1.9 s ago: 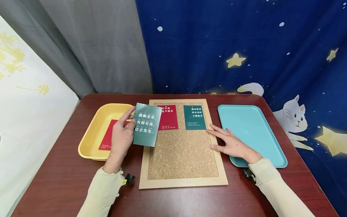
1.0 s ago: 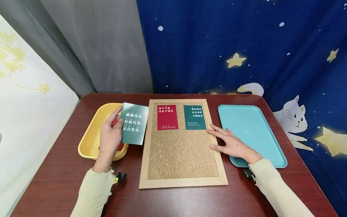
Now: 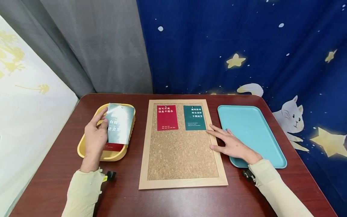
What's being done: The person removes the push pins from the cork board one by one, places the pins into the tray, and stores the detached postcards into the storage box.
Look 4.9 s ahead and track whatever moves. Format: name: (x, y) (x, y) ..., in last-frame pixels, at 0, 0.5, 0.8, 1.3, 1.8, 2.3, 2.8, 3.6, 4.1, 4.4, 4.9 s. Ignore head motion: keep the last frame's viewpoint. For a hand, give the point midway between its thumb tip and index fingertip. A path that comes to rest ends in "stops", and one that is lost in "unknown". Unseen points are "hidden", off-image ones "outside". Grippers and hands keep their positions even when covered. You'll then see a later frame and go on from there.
green postcard with large white text: (119, 124) (114, 125) (111, 127) (113, 131) (113, 135) (115, 136) stops
left hand: (102, 113) (96, 115) (93, 117) (98, 120) (100, 123) (102, 127) (104, 130) (104, 125) (113, 117) (123, 115) (143, 117)

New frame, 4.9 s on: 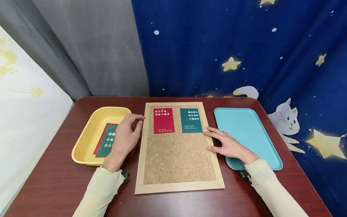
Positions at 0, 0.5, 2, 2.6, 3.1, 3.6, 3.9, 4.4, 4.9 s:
left hand: (140, 120) (155, 124) (176, 127) (178, 128) (183, 129) (185, 126) (185, 126) unknown
right hand: (202, 141) (203, 138) (202, 123) (197, 122) (195, 120) (195, 120) (195, 121) (194, 119) (194, 115)

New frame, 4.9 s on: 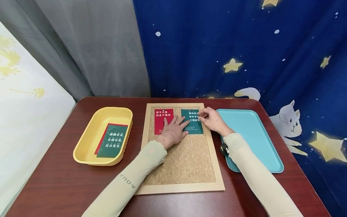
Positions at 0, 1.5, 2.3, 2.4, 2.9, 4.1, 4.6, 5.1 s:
right hand: (195, 116) (189, 113) stops

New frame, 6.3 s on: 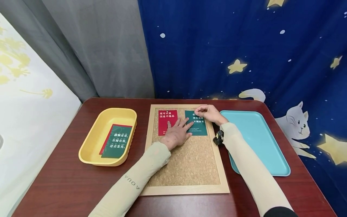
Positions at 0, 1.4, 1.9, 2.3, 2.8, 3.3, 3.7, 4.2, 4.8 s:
small push pin: (195, 112) (198, 112) (204, 113) (207, 115) (214, 116) (220, 117) (223, 119) (227, 120) (228, 123)
right hand: (192, 113) (196, 112) (201, 114) (206, 115) (211, 116) (217, 118) (220, 119) (224, 120) (225, 122)

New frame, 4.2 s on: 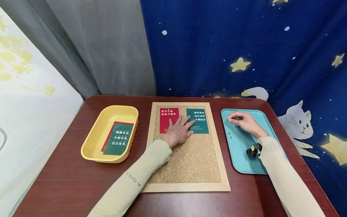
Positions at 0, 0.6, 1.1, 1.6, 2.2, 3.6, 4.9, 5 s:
right hand: (226, 119) (227, 121) (226, 123) (226, 123) (226, 124) (222, 123) (211, 131) (210, 132)

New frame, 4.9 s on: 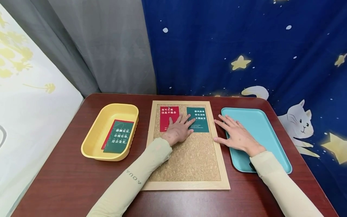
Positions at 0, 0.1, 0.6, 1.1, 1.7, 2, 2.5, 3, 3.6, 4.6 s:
right hand: (212, 130) (211, 131) (206, 137) (201, 146) (200, 153) unknown

